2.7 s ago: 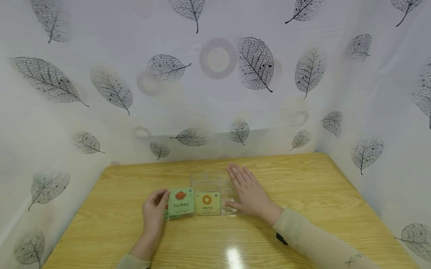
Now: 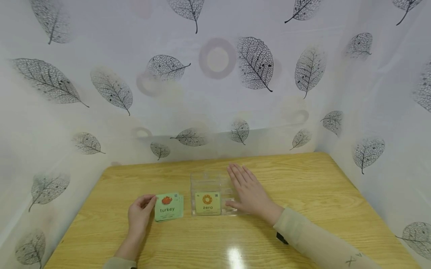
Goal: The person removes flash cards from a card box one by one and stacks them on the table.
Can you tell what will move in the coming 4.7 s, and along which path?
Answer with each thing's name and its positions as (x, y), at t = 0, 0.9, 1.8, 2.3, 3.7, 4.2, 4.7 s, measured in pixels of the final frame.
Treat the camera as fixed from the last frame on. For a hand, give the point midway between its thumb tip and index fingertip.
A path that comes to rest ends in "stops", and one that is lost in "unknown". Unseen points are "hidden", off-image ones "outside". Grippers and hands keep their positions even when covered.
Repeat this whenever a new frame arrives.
left hand: (154, 198) (155, 198) (156, 198) (155, 197) (164, 194) (169, 194) (174, 194)

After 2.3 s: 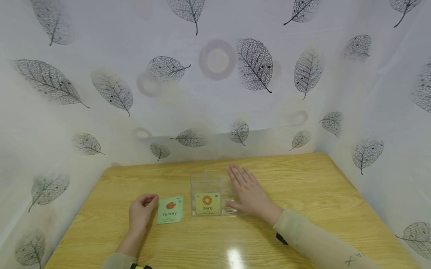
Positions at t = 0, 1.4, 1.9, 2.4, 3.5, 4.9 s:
left hand: (155, 198) (164, 195) (169, 195) (174, 195) (181, 195) (191, 194)

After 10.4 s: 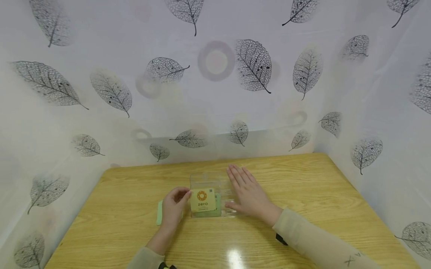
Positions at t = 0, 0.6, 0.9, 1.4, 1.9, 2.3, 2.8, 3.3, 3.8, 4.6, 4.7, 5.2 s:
yellow zero flash card: (203, 200) (201, 198) (199, 199) (197, 199) (195, 201) (193, 202) (190, 202) (186, 201) (183, 202) (179, 203) (179, 203) (175, 205)
left hand: (190, 192) (188, 190) (187, 190) (185, 190) (183, 192) (180, 193) (177, 193) (173, 192) (169, 193) (165, 194) (165, 194) (161, 195)

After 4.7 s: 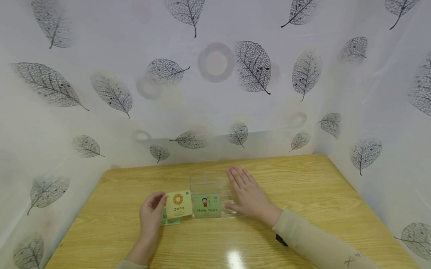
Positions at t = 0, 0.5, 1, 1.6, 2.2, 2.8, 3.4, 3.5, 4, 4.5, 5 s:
yellow zero flash card: (178, 204) (175, 205) (171, 207) (167, 209) (168, 210) (169, 210) stops
left hand: (165, 195) (161, 196) (156, 198) (153, 200) (154, 203) (157, 201) stops

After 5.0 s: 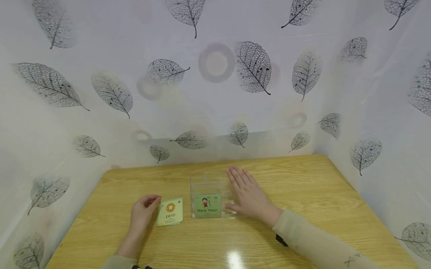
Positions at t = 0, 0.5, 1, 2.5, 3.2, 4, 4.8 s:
left hand: (158, 199) (162, 198) (166, 197) (176, 197) (182, 197) (189, 197) (192, 198)

